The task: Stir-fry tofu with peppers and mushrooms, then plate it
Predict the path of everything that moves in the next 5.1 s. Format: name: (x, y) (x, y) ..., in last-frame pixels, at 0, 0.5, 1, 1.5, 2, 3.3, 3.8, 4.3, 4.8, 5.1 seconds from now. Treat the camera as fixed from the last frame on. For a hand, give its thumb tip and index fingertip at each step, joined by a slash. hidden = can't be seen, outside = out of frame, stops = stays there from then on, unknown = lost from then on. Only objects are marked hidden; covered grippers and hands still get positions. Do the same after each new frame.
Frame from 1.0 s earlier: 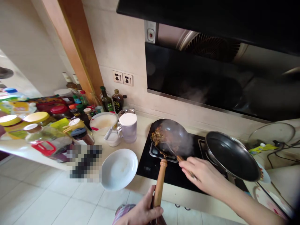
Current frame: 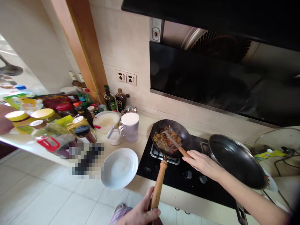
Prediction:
metal spatula with wooden handle: (176, 144) (177, 138) (201, 140) (179, 138) (175, 130) (183, 153) (183, 153) (182, 153) (195, 163) (184, 159)
white deep plate: (120, 167) (120, 167) (120, 167) (120, 167) (120, 167) (120, 167) (120, 167) (122, 166) (161, 127) (171, 127)
left hand: (158, 212)/(158, 187) (157, 211)/(155, 186) (156, 212)/(156, 187) (156, 211)/(155, 186) (156, 210)/(154, 186) (150, 215)/(153, 201) (139, 205)/(142, 203) (116, 175)/(112, 177) (149, 129)/(150, 129) (159, 128)/(160, 130)
right hand: (191, 158)/(183, 157) (189, 142)/(184, 143) (205, 135)/(204, 136) (187, 146)/(182, 145) (183, 124)/(181, 126) (188, 175)/(188, 172) unknown

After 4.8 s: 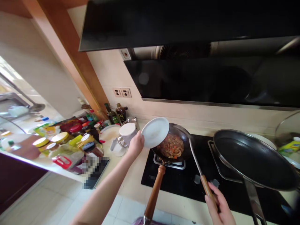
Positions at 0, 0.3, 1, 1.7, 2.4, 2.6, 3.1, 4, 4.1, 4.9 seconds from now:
metal spatula with wooden handle: (197, 165) (184, 162) (188, 166) (189, 168) (196, 174) (203, 176) (195, 164) (182, 143) (181, 147) (183, 162)
white deep plate: (155, 132) (164, 130) (167, 128) (162, 128) (158, 130) (145, 141) (121, 183) (122, 175) stops
left hand: (143, 136)/(144, 135) (152, 134)/(153, 135) (154, 135)/(156, 127) (150, 134)/(151, 125) (148, 137)/(148, 129) (136, 150)/(135, 144) (115, 194)/(113, 193) (152, 204)/(158, 202) (156, 210)/(160, 201) (146, 214)/(149, 196)
right hand: (206, 196)/(208, 183) (196, 194)/(196, 181) (198, 198)/(198, 186) (203, 202)/(201, 187) (209, 210)/(210, 198) (217, 215)/(215, 202) unknown

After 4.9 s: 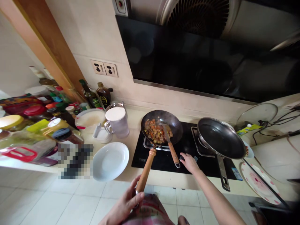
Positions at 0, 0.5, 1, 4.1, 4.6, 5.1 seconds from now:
metal spatula with wooden handle: (171, 145) (171, 145) (171, 145) (163, 127) (173, 122) (164, 116)
left hand: (143, 191)/(142, 176) (143, 192)/(140, 176) (143, 200)/(142, 175) stops
right hand: (183, 160)/(180, 154) (182, 159)/(181, 154) (183, 161)/(181, 154) (170, 123)/(168, 124) (177, 117)/(176, 119) (170, 116)/(168, 116)

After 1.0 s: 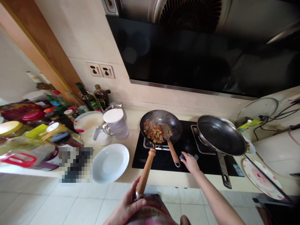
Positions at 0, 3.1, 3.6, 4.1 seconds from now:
metal spatula with wooden handle: (171, 144) (161, 127) (171, 121) (162, 115)
right hand: (183, 159)/(182, 152) (167, 122)/(165, 123) (175, 115)/(173, 118) (167, 115)/(165, 115)

